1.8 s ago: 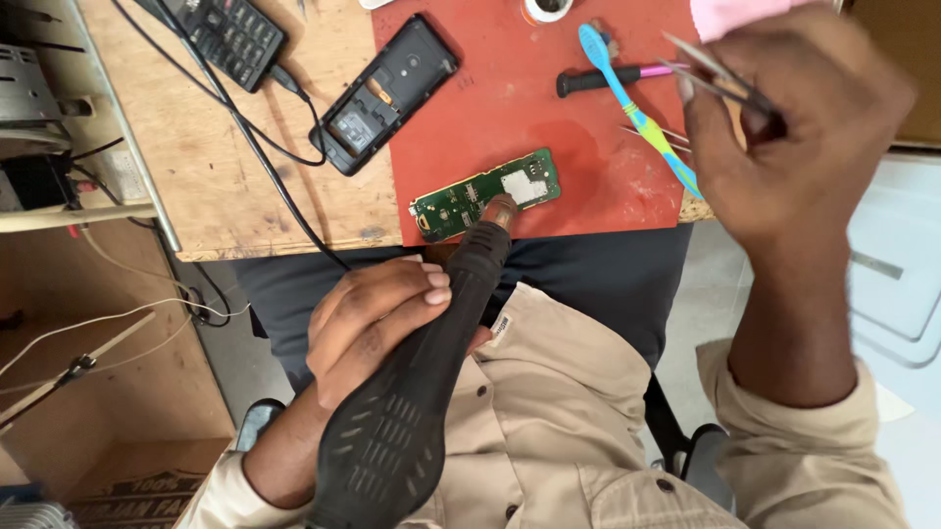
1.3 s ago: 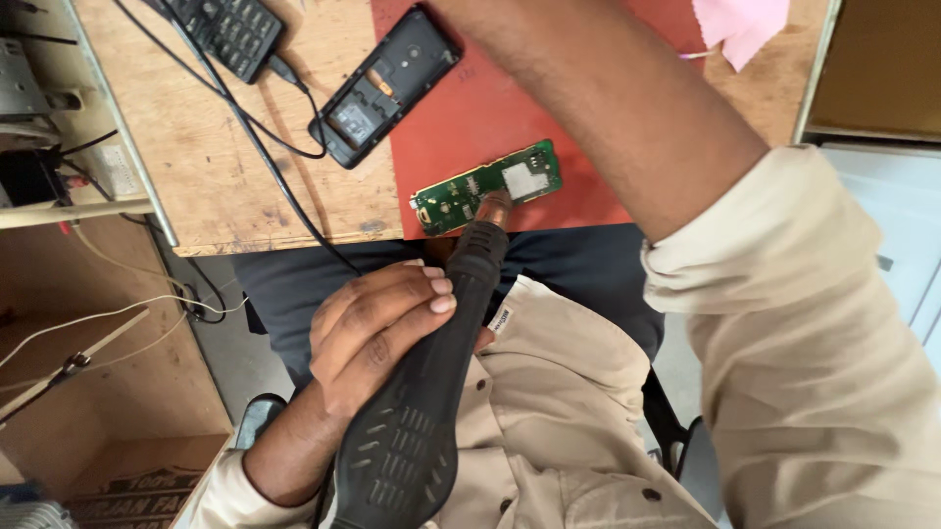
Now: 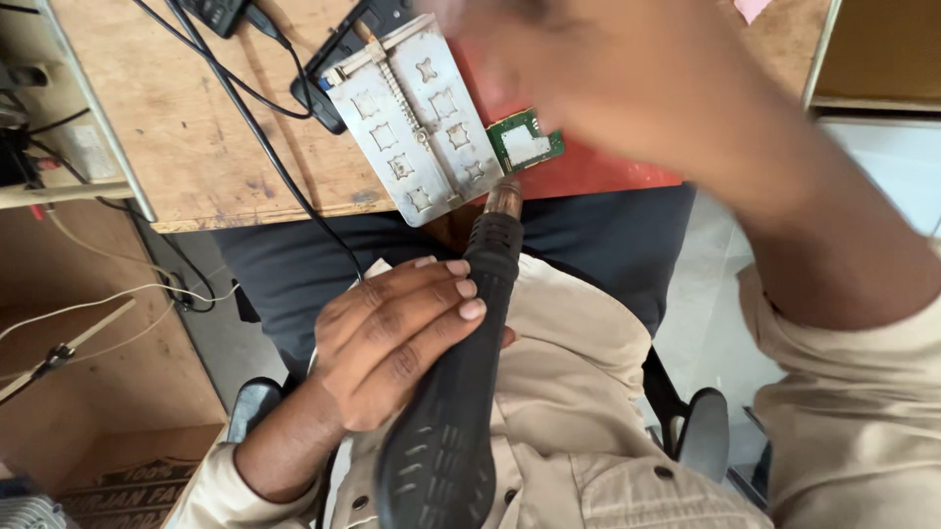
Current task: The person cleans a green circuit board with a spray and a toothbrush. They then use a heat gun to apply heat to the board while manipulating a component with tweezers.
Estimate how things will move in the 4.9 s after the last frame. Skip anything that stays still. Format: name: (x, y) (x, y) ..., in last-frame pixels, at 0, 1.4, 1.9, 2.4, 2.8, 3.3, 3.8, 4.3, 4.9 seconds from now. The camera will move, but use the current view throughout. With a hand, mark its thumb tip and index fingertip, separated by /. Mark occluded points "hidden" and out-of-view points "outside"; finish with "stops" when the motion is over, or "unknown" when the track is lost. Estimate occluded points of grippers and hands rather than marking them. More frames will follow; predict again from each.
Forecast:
black heat gun: (459, 367) (387, 330) (386, 319) (395, 313) (404, 309) stops
metal tweezers: hidden (675, 218) (657, 207) (637, 185) (628, 186) (628, 188) (627, 187) (625, 186) (607, 178)
left hand: (511, 325)/(474, 295) (471, 309)/(412, 259) (463, 318)/(405, 259) (462, 324)/(407, 261) (466, 323)/(410, 262) (466, 323)/(410, 266) (471, 327)/(418, 270) stops
right hand: (494, 57)/(484, 45) (666, 223)/(647, 195) (650, 199)/(643, 182) (655, 193)/(655, 170) (636, 192)/(643, 178) (632, 191)/(642, 178) (630, 192)/(641, 177) (629, 191)/(642, 175) (612, 196)/(627, 176)

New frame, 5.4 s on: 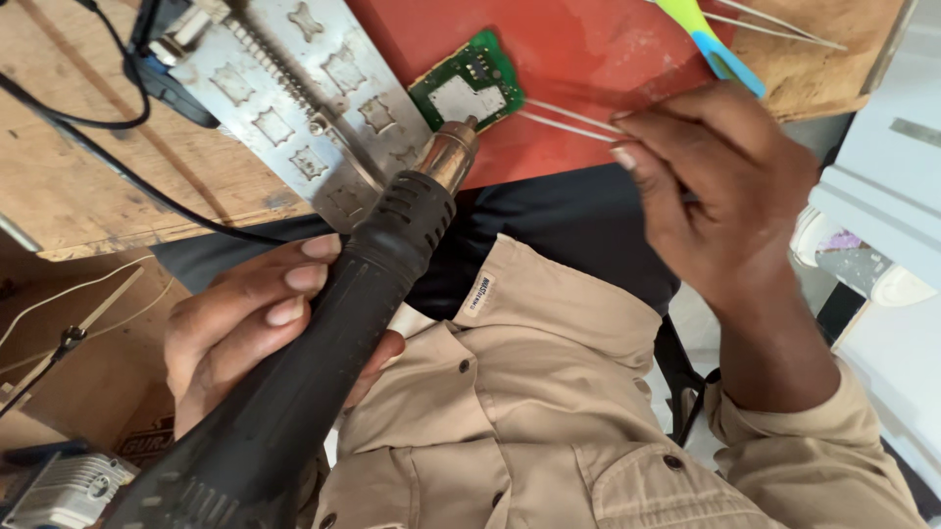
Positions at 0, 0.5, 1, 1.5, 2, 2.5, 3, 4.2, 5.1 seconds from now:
black heat gun: (312, 345) (289, 353) (287, 354) (296, 352) (302, 349) (300, 348) (300, 346) (297, 353) (291, 352)
metal tweezers: (595, 128) (562, 124) (561, 133) (558, 131) (555, 132) (555, 129) (554, 125) (557, 170) (591, 197)
green circuit board: (466, 85) (464, 104) (464, 104) (464, 104) (464, 104) (464, 104) (460, 95) (444, 99) (444, 99)
left hand: (407, 342)/(297, 301) (397, 342)/(274, 300) (391, 358)/(267, 303) (394, 359)/(273, 312) (392, 352)/(277, 305) (393, 353)/(277, 303) (393, 356)/(275, 300) (386, 365)/(265, 305) (381, 371)/(259, 311)
right hand: (619, 140)/(629, 125) (589, 136)/(591, 116) (596, 138)/(593, 118) (591, 144)/(594, 117) (581, 140)/(586, 117) (571, 140)/(578, 107) (578, 142)/(574, 108) (565, 174)/(565, 154) (549, 182)/(569, 156)

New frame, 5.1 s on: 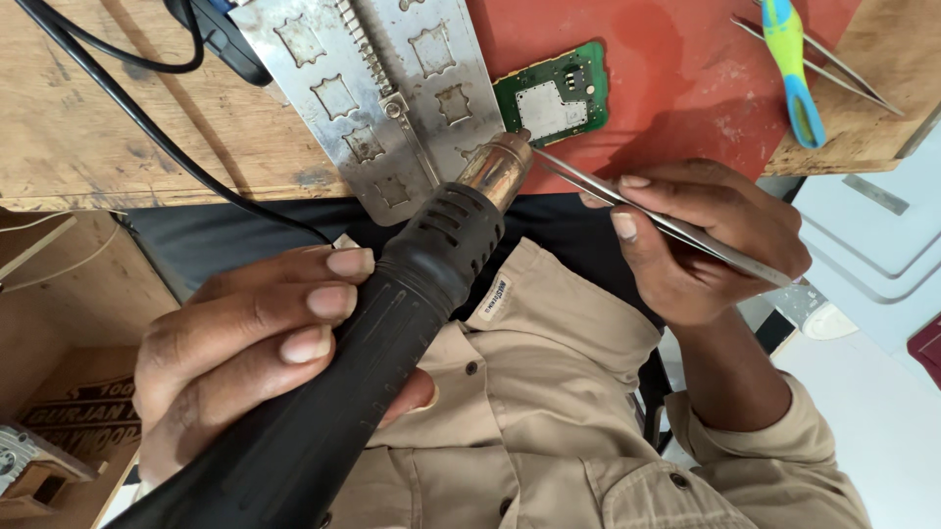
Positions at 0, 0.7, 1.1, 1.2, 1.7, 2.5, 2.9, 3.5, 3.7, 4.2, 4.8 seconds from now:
metal tweezers: (662, 220) (666, 211) (688, 173) (670, 186) (671, 216) (689, 93) (686, 86) (688, 112) (653, 116) (639, 123) (639, 124)
left hand: (429, 386)/(319, 318) (445, 382)/(327, 315) (444, 384)/(327, 319) (438, 389)/(328, 322) (439, 395)/(328, 322) (425, 382)/(320, 318) (430, 380)/(319, 316) (419, 391)/(320, 323) (428, 389)/(326, 323) (418, 371)/(320, 314) (433, 370)/(315, 312)
right hand: (618, 198)/(643, 174) (621, 179)/(642, 163) (601, 149)/(625, 149) (584, 156)/(611, 158) (591, 159)/(607, 152) (629, 90)/(649, 85) (632, 100)/(736, 18) (749, 93)/(791, 84) (735, 112)/(769, 95) (719, 129)/(743, 108) (709, 142)/(720, 114)

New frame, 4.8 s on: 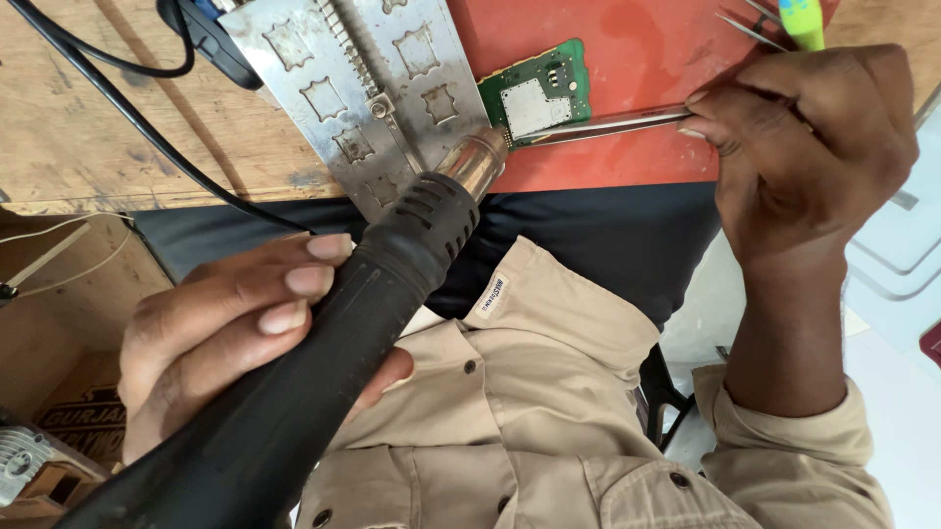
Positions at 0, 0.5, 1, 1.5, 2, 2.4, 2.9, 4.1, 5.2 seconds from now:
black heat gun: (312, 353) (310, 342) (309, 339) (311, 341) (312, 346) (312, 348) (309, 350) (286, 372) (288, 377)
metal tweezers: (629, 122) (627, 127) (626, 129) (622, 171) (610, 163) (602, 157) (604, 163) (628, 154) (616, 130)
left hand: (421, 358)/(302, 295) (414, 354)/(301, 281) (415, 348)/(302, 277) (416, 353)/(309, 282) (419, 352)/(302, 289) (421, 352)/(302, 281) (417, 354)/(301, 283) (419, 369)/(284, 300) (401, 375)/(297, 297)
right hand: (698, 139)/(707, 110) (706, 136)/(705, 121) (708, 134)/(710, 128) (671, 186)/(704, 170) (682, 178)/(677, 167) (707, 173)/(665, 151) (686, 174)/(666, 154) (677, 183)/(659, 146) (672, 173)/(659, 139)

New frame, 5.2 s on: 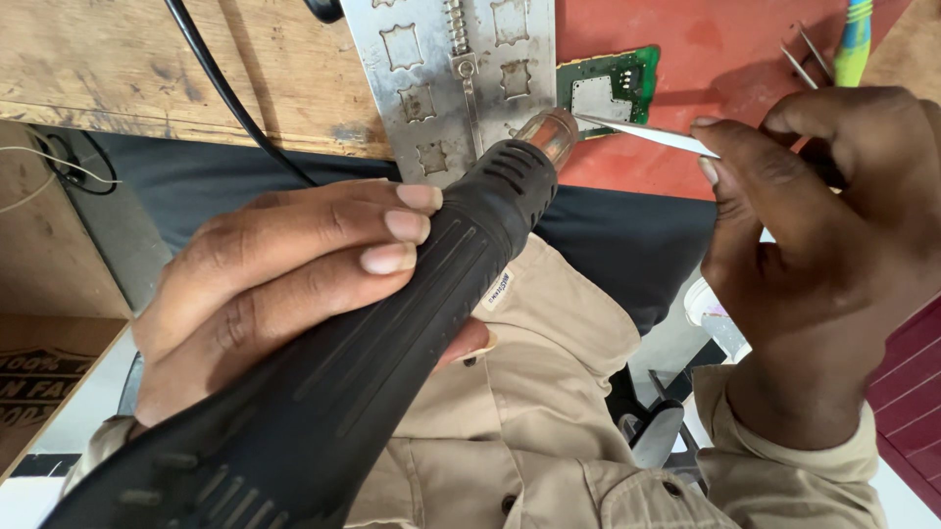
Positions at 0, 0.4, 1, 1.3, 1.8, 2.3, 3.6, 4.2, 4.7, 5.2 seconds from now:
black heat gun: (368, 331) (371, 329) (366, 328) (379, 332) (374, 323) (372, 320) (361, 315) (369, 344) (379, 361) (389, 352)
metal tweezers: (669, 138) (662, 140) (655, 141) (657, 137) (654, 138) (642, 147) (631, 162) (634, 188) (622, 201) (623, 194)
left hand: (475, 344)/(406, 240) (477, 343)/(414, 233) (476, 343)/(408, 233) (484, 341)/(422, 236) (474, 349)/(412, 229) (468, 348)/(411, 228) (467, 337)/(399, 222) (480, 320)/(416, 218) (497, 317)/(421, 236) (495, 325)/(430, 241)
right hand: (714, 186)/(711, 152) (714, 197)/(705, 162) (723, 191)/(710, 154) (717, 173)/(707, 137) (690, 155)/(699, 134) (686, 171)/(684, 145) (653, 188)/(658, 163) (636, 221)/(657, 193) (619, 232)/(638, 202) (619, 215)/(635, 201)

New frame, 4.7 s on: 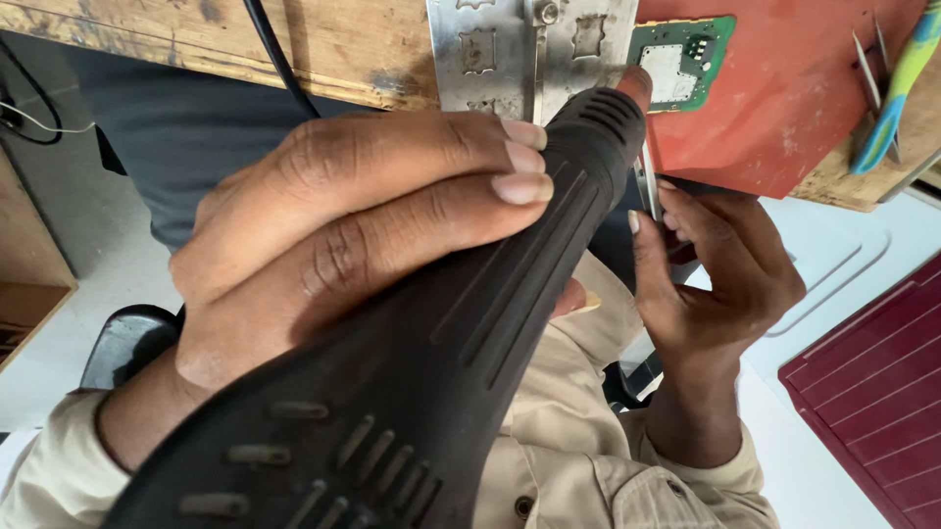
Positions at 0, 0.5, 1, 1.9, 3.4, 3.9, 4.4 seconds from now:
black heat gun: (448, 316) (458, 307) (452, 293) (450, 264) (416, 277) (416, 279) (426, 275)
metal tweezers: (648, 184) (647, 178) (650, 179) (694, 74) hidden hidden hidden
left hand: (580, 275)/(531, 162) (573, 286)/(533, 173) (581, 281)/(530, 161) (573, 265)/(529, 129) (545, 238)/(507, 148) (541, 242)/(508, 157) (548, 249)/(527, 153)
right hand: (640, 217)/(668, 186) (637, 200)/(661, 185) (646, 213)/(676, 180) (715, 145)/(739, 112) unknown

